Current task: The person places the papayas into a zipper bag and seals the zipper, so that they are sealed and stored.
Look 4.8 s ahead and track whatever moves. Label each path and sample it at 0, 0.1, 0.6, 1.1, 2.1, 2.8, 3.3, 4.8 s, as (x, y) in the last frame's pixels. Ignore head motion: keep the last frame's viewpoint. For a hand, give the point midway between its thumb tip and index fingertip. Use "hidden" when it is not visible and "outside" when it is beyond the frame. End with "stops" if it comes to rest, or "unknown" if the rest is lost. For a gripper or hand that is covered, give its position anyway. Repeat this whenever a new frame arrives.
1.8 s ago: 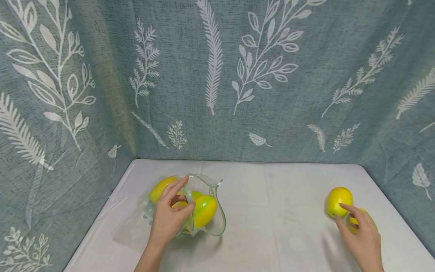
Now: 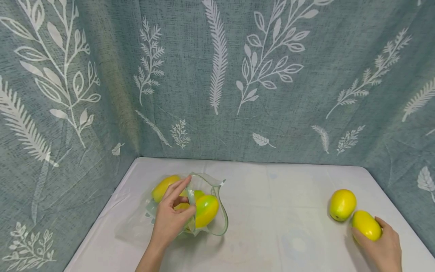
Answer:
clear zipper bag with green seal: (179, 210) (179, 210) (179, 210) (180, 210) (188, 200) (189, 180) (190, 181) (189, 184)
yellow papaya with green streak: (366, 227) (366, 227) (352, 216) (306, 211) (256, 193) (251, 172) (223, 155) (172, 187)
left hand: (186, 189) (186, 189) (185, 189) (184, 188) (181, 175) (172, 148) (174, 145) (167, 150)
right hand: (354, 219) (354, 218) (340, 208) (294, 203) (249, 185) (246, 165) (218, 150) (320, 188)

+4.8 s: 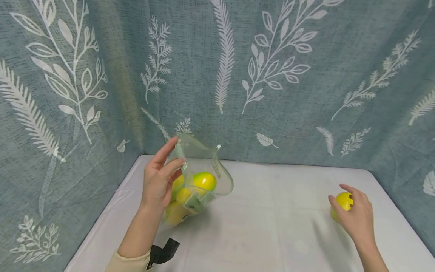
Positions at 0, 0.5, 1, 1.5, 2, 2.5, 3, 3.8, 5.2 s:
clear zipper bag with green seal: (194, 183) (195, 187) (196, 187) (195, 187) (196, 188) (196, 188) (198, 191) (196, 193) (207, 192)
yellow papaya with green streak: (178, 184) (178, 190) (179, 191) (178, 192) (178, 193) (179, 194) (180, 196) (180, 194) hidden
yellow papaya: (344, 206) (344, 206) (343, 206) (341, 203) (330, 196) (308, 182) (272, 169) (221, 168) (212, 178)
left hand: (172, 148) (174, 153) (177, 157) (177, 158) (177, 159) (179, 158) (179, 161) (178, 160) (194, 171)
right hand: (324, 189) (335, 199) (335, 205) (333, 203) (324, 194) (301, 179) (266, 165) (220, 160) (230, 167)

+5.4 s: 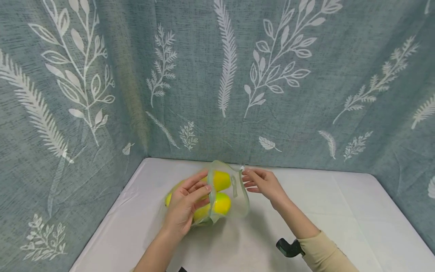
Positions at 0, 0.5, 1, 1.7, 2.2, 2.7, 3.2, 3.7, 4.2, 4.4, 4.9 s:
clear zipper bag with green seal: (206, 197) (203, 211) (205, 217) (207, 221) stops
yellow papaya with green streak: (175, 198) (188, 197) (191, 202) (193, 203) (192, 199) stops
yellow papaya: (216, 181) (220, 192) (224, 200) (228, 204) stops
left hand: (202, 178) (222, 202) (241, 233) (244, 235) (244, 180) (248, 177) (247, 182) (246, 183) (246, 182) stops
right hand: (234, 171) (240, 180) (246, 183) (246, 187) (246, 186) (246, 187) (244, 188) (245, 187) (246, 189) stops

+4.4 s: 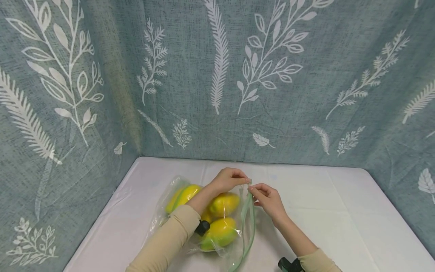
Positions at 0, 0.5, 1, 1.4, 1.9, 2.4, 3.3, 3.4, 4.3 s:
yellow papaya: (224, 205) (223, 204) (221, 203) (220, 200) (219, 199) stops
left hand: (240, 179) (239, 177) (236, 175) (233, 172) (230, 170) (228, 166) stops
right hand: (240, 187) (239, 190) (237, 193) (236, 198) (236, 205) (237, 215) (238, 234) (239, 236) (236, 256)

